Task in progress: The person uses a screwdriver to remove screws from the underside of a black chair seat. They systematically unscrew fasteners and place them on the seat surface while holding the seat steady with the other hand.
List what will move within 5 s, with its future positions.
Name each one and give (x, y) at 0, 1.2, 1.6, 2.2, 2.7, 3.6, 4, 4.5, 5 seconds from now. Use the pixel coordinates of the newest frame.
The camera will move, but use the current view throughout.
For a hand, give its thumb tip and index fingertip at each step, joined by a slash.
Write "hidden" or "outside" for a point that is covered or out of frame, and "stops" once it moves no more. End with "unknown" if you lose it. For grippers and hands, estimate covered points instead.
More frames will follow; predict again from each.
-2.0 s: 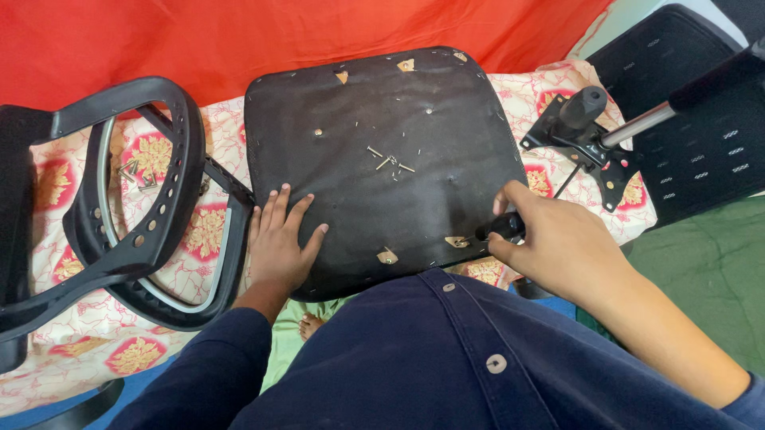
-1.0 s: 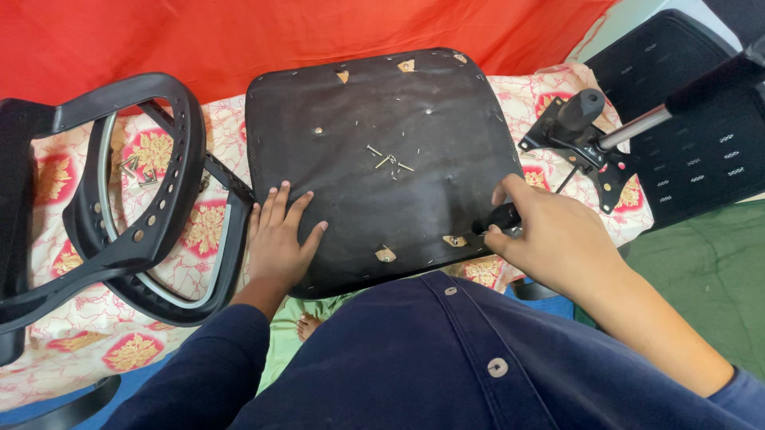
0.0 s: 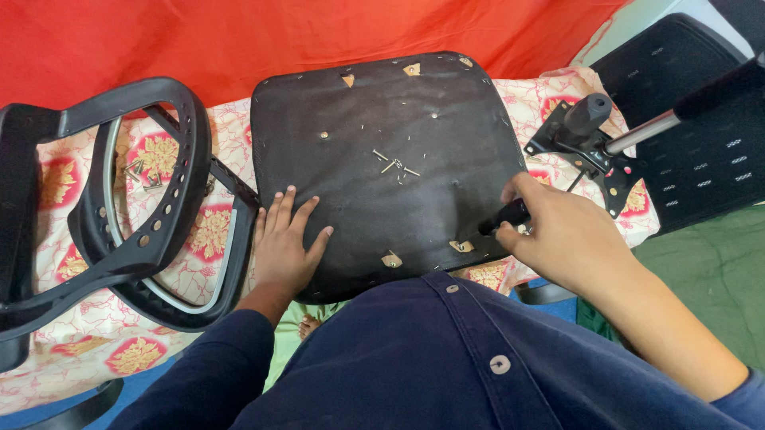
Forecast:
black-handled screwdriver: (502, 219) (506, 208) (500, 210) (518, 196) (551, 195) (534, 200) (526, 199) (515, 202) (515, 198)
small silver screw: (464, 246) (458, 245) (458, 242) (459, 242) (397, 190) stops
left hand: (328, 230)/(313, 198) (329, 228)/(313, 196) (328, 226)/(313, 194) (328, 226)/(313, 195) (327, 226)/(312, 194) (430, 272)/(458, 246) (429, 255)/(427, 203) (389, 210)/(366, 157) (354, 227)/(325, 176)
right hand: (500, 231)/(512, 201) (508, 217)/(515, 192) (503, 214)/(503, 191) (529, 205)/(544, 181) (561, 202)/(585, 176) (542, 214)/(567, 185) (530, 215)/(556, 183) (515, 216)/(533, 184) (514, 215)/(537, 181)

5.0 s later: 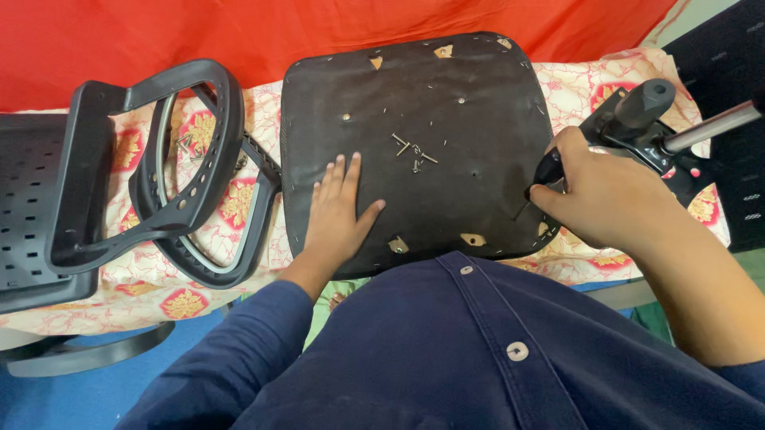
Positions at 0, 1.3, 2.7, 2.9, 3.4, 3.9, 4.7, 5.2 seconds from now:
black-handled screwdriver: (541, 177) (439, 204) (442, 224) (444, 229) (445, 238) (455, 235) (441, 229) (428, 225)
small silver screw: (398, 246) (398, 246) (412, 242) (413, 242) (414, 247) (423, 255) (417, 248) hidden
left hand: (379, 205)/(353, 154) (341, 304)/(336, 276) (424, 280)/(425, 248) (422, 280)/(422, 247) (413, 279)/(419, 255) (413, 276)/(422, 263) (408, 275)/(416, 252) (404, 275)/(412, 239)
right hand: (538, 194)/(566, 160) (439, 201)/(452, 177) (441, 229)/(446, 209) (445, 233)/(447, 220) (445, 248)/(452, 227) (449, 236)/(462, 220) (430, 242)/(445, 214) (410, 239)/(431, 214)

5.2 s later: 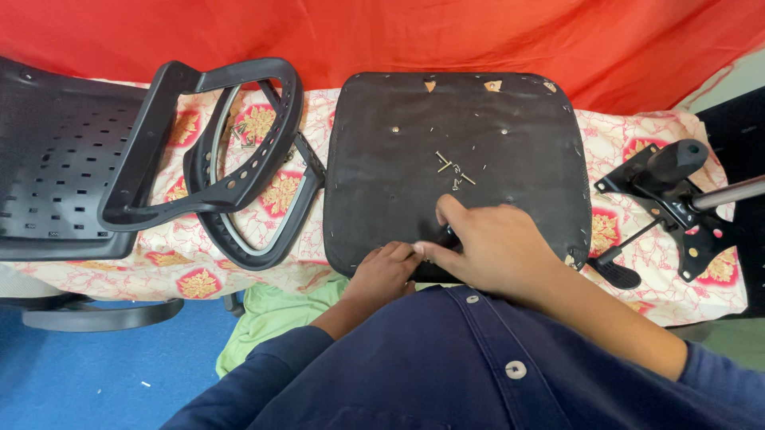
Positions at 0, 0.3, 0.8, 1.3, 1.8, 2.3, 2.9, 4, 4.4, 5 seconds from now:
black-handled screwdriver: (447, 236) (445, 241) (453, 249) (461, 250) (467, 242) (470, 254) (474, 250) (469, 255) (466, 263) (470, 264)
left hand: (411, 285)/(425, 252) (409, 283)/(423, 264) (414, 277)/(422, 267) (418, 276)/(426, 269) (423, 290)/(435, 276) (420, 290)/(442, 274) (419, 283)/(434, 278) (408, 314)/(432, 262) (405, 318)/(433, 263) (406, 321)/(433, 262)
right hand: (428, 246)/(452, 227) (431, 251)/(443, 225) (440, 257)/(457, 238) (447, 260)/(460, 242) (457, 244)/(468, 237) (463, 254)/(471, 254) (471, 251)/(482, 231) (465, 263)/(486, 238) (460, 276)/(480, 246) (470, 271)/(485, 250)

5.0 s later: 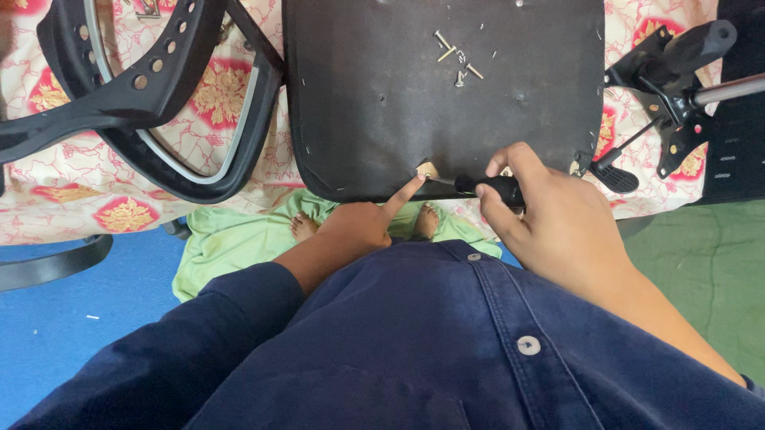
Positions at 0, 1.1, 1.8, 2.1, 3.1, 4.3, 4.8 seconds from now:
black-handled screwdriver: (480, 186) (476, 184) (480, 181) (482, 182) (476, 180) stops
small silver screw: (427, 177) (426, 176) (427, 177) (429, 176) (429, 203) (432, 208) (434, 202)
left hand: (386, 238)/(418, 173) (387, 237)/(416, 170) (391, 238)/(418, 171) (398, 240)/(418, 171) (409, 220)/(418, 199) (411, 219)/(411, 209) (411, 217)/(417, 198)
right hand: (481, 195)/(501, 169) (472, 197)/(495, 157) (477, 194)/(503, 149) (479, 190)/(503, 162) (469, 190)/(472, 149) (441, 202)/(445, 177) (457, 199)/(462, 166)

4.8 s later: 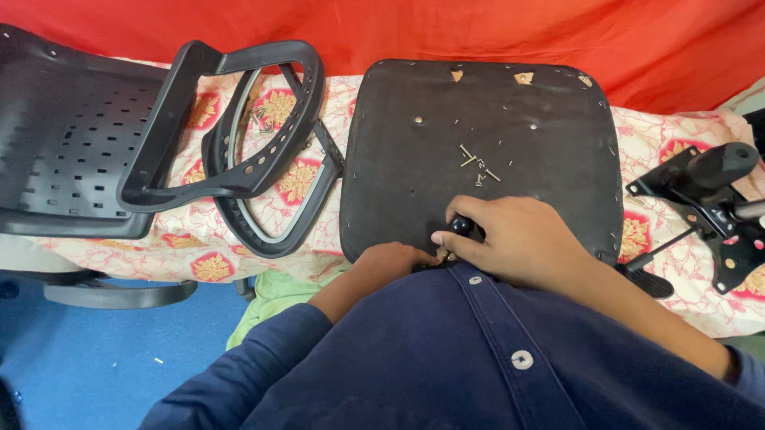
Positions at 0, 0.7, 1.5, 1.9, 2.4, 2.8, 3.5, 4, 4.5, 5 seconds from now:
black-handled screwdriver: (459, 231) (465, 222) (461, 220) (460, 219) (460, 218) (446, 229) (438, 228) (444, 227) (443, 230) (441, 233)
small silver screw: (442, 259) (446, 245) hidden hidden (428, 252) (427, 255) stops
left hand: (429, 279)/(437, 266) (439, 262)/(443, 256) (445, 266)/(440, 255) (436, 264)/(429, 252) (413, 270)/(426, 257) (414, 274)/(427, 264) (413, 276)/(423, 261) (411, 276)/(424, 255) stops
right hand: (446, 242)/(455, 222) (444, 235)/(461, 213) (451, 236)/(459, 208) (445, 229)/(455, 201) (450, 222)/(459, 198) (435, 238)/(437, 215) (430, 243)/(430, 212) (434, 239)/(445, 217) (432, 241)/(440, 223) (426, 241)/(431, 221)

